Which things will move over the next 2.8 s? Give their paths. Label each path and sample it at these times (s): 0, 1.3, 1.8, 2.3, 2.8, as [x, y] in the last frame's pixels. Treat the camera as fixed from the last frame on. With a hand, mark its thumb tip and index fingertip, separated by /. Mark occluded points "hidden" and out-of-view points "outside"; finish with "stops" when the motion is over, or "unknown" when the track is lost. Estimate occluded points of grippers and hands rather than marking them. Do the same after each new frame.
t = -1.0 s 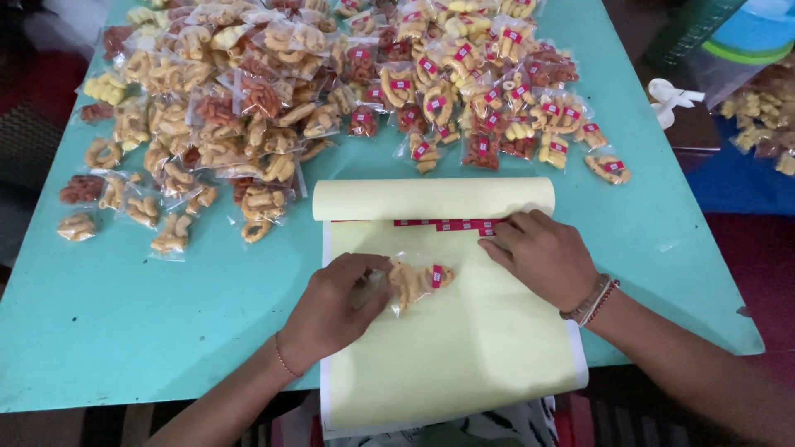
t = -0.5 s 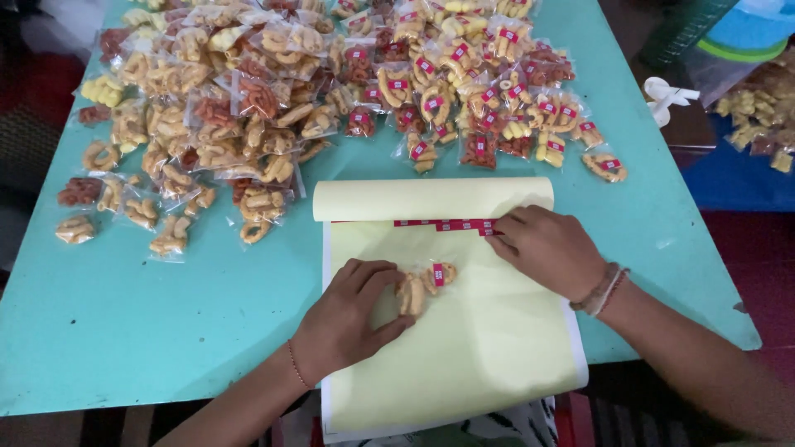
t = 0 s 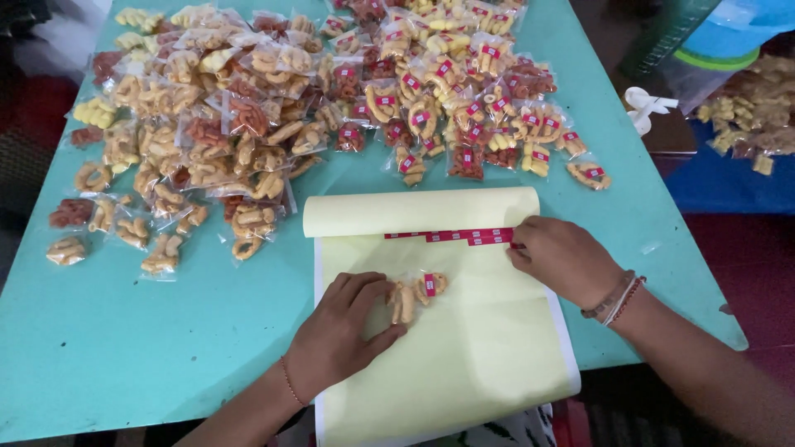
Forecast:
right hand: [513, 249]/[528, 260] [525, 246]/[546, 258] [514, 250]/[521, 258] [518, 250]/[527, 257] [523, 248]/[533, 250]

